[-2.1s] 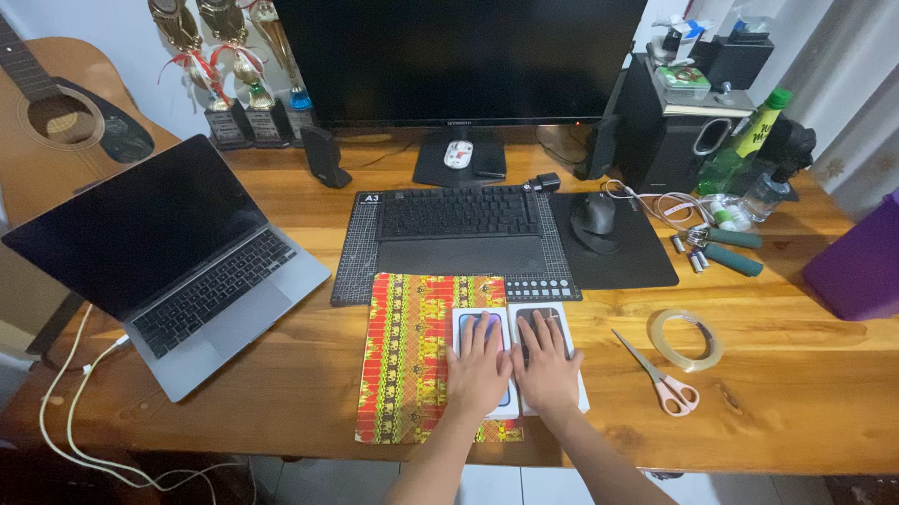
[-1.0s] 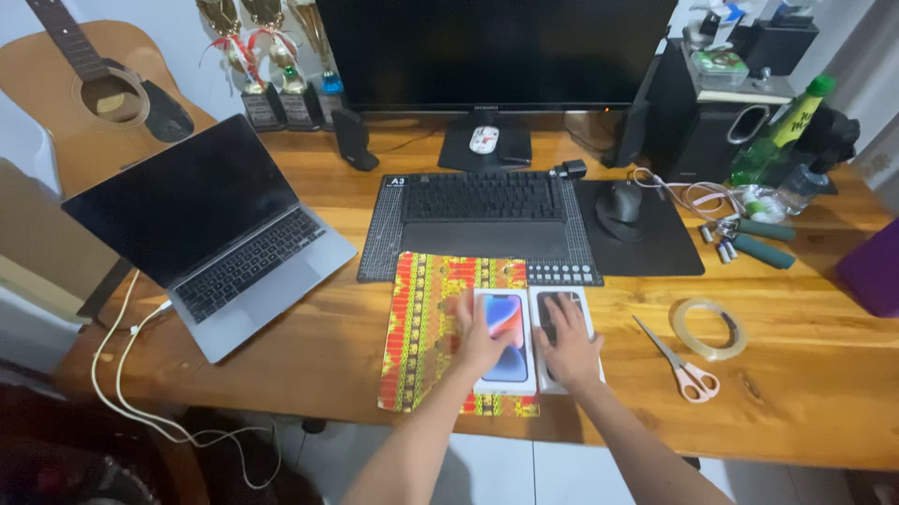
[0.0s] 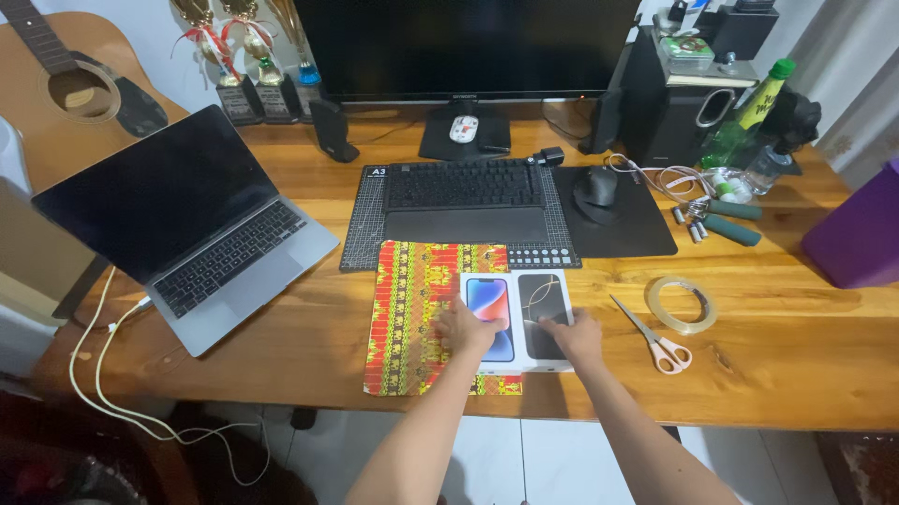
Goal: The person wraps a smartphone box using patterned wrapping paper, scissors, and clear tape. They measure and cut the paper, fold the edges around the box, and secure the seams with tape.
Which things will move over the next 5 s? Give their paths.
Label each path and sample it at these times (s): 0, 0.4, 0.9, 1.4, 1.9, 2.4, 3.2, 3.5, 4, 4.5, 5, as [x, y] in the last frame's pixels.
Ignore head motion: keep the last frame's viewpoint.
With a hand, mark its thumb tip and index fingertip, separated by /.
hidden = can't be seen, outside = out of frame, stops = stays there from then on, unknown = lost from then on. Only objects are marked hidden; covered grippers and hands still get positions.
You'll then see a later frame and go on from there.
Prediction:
red and yellow patterned wrapping paper: [430, 316] [430, 316] [430, 316] [430, 316] [440, 319] [471, 311] [473, 311] [436, 307] [425, 311] [418, 314] [414, 316]
white box with blue phone picture: [489, 320] [493, 320] [540, 308] [578, 298] [550, 310] stops
white box with dark phone picture: [545, 320] [548, 321] [599, 312] [618, 301] [602, 297] [603, 288] [583, 293] stops
left hand: [502, 326]/[454, 299] [484, 311]/[462, 289] [524, 304]/[505, 287] [559, 303]/[547, 275] [468, 305]/[459, 286] [500, 321]/[482, 292] [417, 293]/[418, 296] [397, 275]/[397, 280] [325, 290]/[304, 273] [441, 344]/[437, 308] [433, 345]/[429, 312]
right hand: [541, 322]/[566, 315] [560, 319]/[575, 310] [613, 301]/[617, 299] [638, 295]/[631, 299] [557, 309]/[590, 268] [564, 305]/[578, 257] [396, 328]/[430, 302] [427, 298]/[432, 296] [532, 302]/[534, 304] [456, 328]/[470, 292] [467, 328]/[487, 299]

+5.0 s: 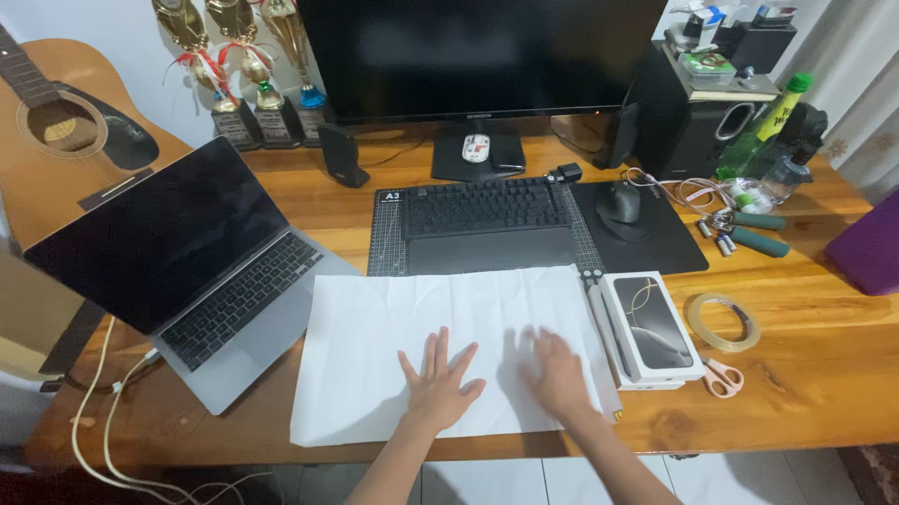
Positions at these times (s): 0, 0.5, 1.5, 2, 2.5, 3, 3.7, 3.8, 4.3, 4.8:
red and yellow patterned wrapping paper: [452, 351] [455, 351] [455, 351] [446, 358] [446, 356] [444, 358] [440, 358] [436, 360] [416, 362] [415, 360]
white box with dark phone picture: [650, 325] [644, 318] [553, 327] [559, 336] [561, 337] [560, 336] [537, 329] [525, 331] [504, 325] hidden
left hand: [481, 384]/[472, 347] [535, 383]/[529, 347] [521, 346]/[516, 322] [542, 361]/[521, 324] [545, 362]/[523, 323] [549, 363]/[523, 324] [527, 362]/[516, 333] [518, 364]/[509, 337] [492, 341]/[500, 336] [461, 321]/[458, 320]
right hand: [514, 363]/[530, 330] [616, 337]/[672, 294] [529, 349]/[580, 316] [580, 337]/[587, 333] [575, 346]/[583, 326] [572, 347]/[584, 319] [545, 331]/[557, 304] [538, 325]/[536, 306] [509, 334]/[510, 311] [471, 349]/[477, 298]

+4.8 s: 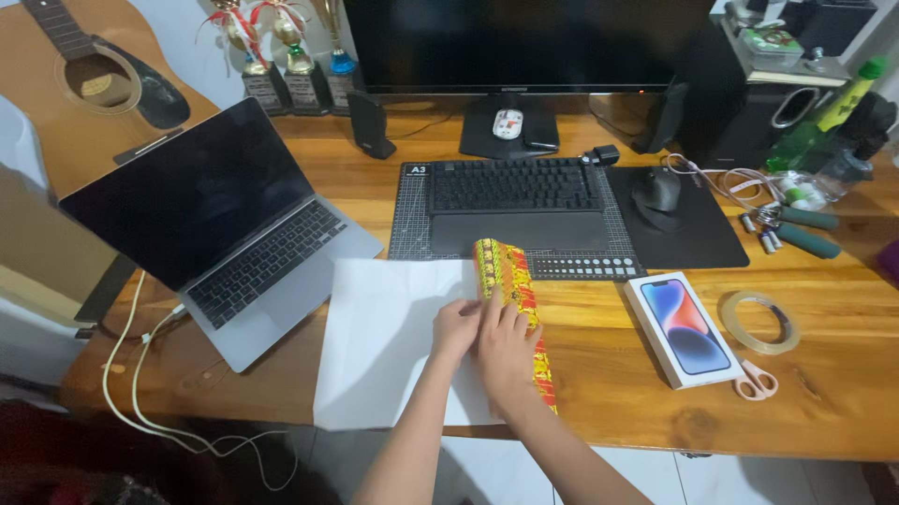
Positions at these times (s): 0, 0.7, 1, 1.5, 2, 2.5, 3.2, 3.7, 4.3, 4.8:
red and yellow patterned wrapping paper: [433, 339] [430, 334] [432, 330] [436, 334] [437, 339] [458, 352] [490, 347] [487, 352] [478, 343] [487, 342]
white box with dark phone picture: hidden hidden hidden hidden hidden [557, 330] [588, 328] [604, 321] [722, 297] [696, 313]
left hand: [482, 304]/[479, 303] [485, 318]/[475, 314] [486, 322]/[477, 317] [483, 325]/[479, 319] [465, 341]/[470, 326] [562, 350]/[547, 323] [603, 380]/[570, 324] [594, 376]/[563, 329] [573, 370]/[557, 334] [573, 365]/[562, 325]
right hand: [491, 333]/[502, 283] [495, 361]/[506, 325] [509, 353]/[545, 316] [507, 358]/[538, 319] [485, 368]/[521, 310] [589, 348]/[589, 315] [589, 334]/[622, 314] [626, 322]/[642, 312] [754, 299]/[763, 292] [722, 311]/[737, 303]

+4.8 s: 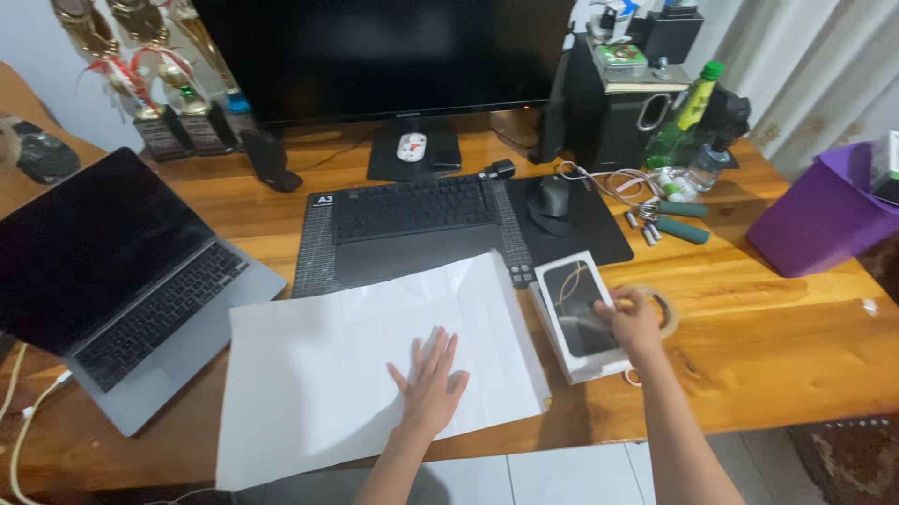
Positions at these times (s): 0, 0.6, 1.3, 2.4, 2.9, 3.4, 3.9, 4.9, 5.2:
red and yellow patterned wrapping paper: [379, 368] [396, 361] [385, 359] [403, 362] [408, 354] [409, 367] [417, 363] [427, 363] [427, 363]
left hand: [464, 378]/[452, 339] [268, 382]/[215, 380] [320, 354]/[334, 342] [357, 363]/[340, 326] [409, 331]/[400, 302] [333, 305]/[327, 302] [336, 300]/[325, 279] [348, 297]/[340, 289] [340, 292]/[341, 288]
right hand: [598, 304]/[611, 295] [511, 319]/[530, 292] [359, 345]/[373, 336] [403, 356]/[429, 314] [426, 310]/[442, 277] [448, 295]/[447, 278] [469, 272]/[467, 274] [476, 272]/[473, 274] [475, 274]/[474, 274]

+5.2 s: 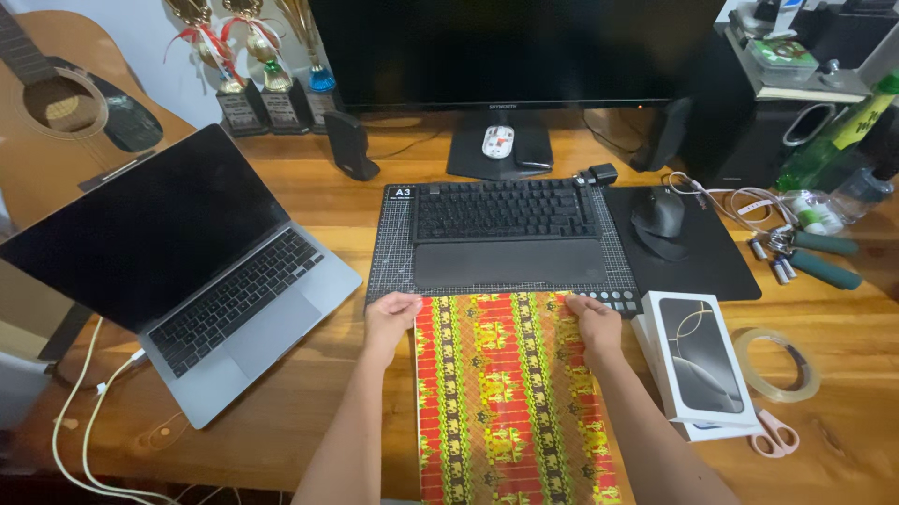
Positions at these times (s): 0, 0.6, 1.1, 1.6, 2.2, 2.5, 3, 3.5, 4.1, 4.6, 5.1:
red and yellow patterned wrapping paper: [507, 394] [507, 381] [500, 370] [498, 358] [496, 344] [500, 350] [510, 346] [506, 343] [507, 348] [504, 334] [509, 341]
pink-handled scissors: [768, 431] [768, 431] [768, 431] [768, 431] [768, 431] [768, 431] [768, 431] [761, 420] [832, 430] [648, 457] [651, 417]
left hand: [419, 303]/[420, 297] [434, 336]/[418, 307] [430, 355]/[440, 341] [426, 352]/[434, 339] [419, 350]/[426, 336] [420, 351]/[428, 335] [442, 372]/[437, 334] [439, 368]/[433, 342] [447, 373]/[431, 342] stops
right hand: [569, 300]/[567, 299] [578, 292]/[577, 293] [578, 290]/[569, 297] [572, 338]/[566, 344] [591, 391]/[585, 391] [594, 391]/[589, 392] [763, 409]/[767, 400] [761, 436]/[772, 434] [810, 481]/[785, 458] [693, 476]/[610, 463] [696, 428]/[610, 417]

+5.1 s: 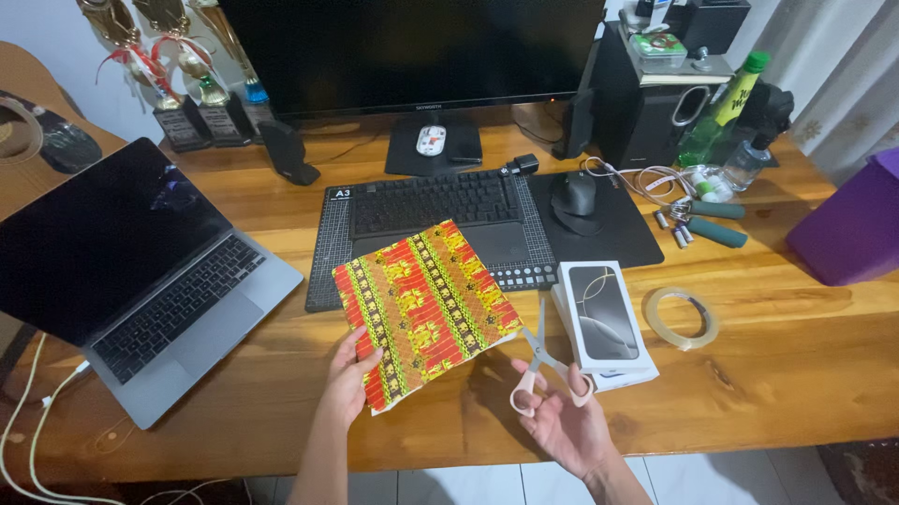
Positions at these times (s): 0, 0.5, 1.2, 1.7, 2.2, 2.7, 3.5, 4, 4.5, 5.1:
red and yellow patterned wrapping paper: [424, 310] [422, 311] [439, 312] [439, 319] [435, 325] [428, 320] [433, 322] [436, 322] [435, 319] [426, 320]
pink-handled scissors: [542, 359] [536, 356] [556, 347] [555, 348] [544, 353] [530, 361] [528, 346] [530, 343] [526, 338] [515, 335]
left hand: [380, 352]/[368, 328] [486, 389]/[512, 395] [505, 315]/[524, 322] [510, 332]/[520, 335] [507, 344]/[516, 346] [498, 345]/[509, 343] [502, 345]/[519, 339] [507, 348]/[514, 338] [507, 353]/[514, 345] [500, 360]/[510, 350]
right hand: [577, 362]/[513, 366] [570, 366]/[508, 368] [584, 352]/[529, 361] [582, 352]/[528, 364] [568, 356]/[520, 368] [552, 371]/[519, 383] [548, 352]/[524, 364] [550, 346]/[527, 357] [542, 339]/[534, 350] [531, 338]/[530, 341]

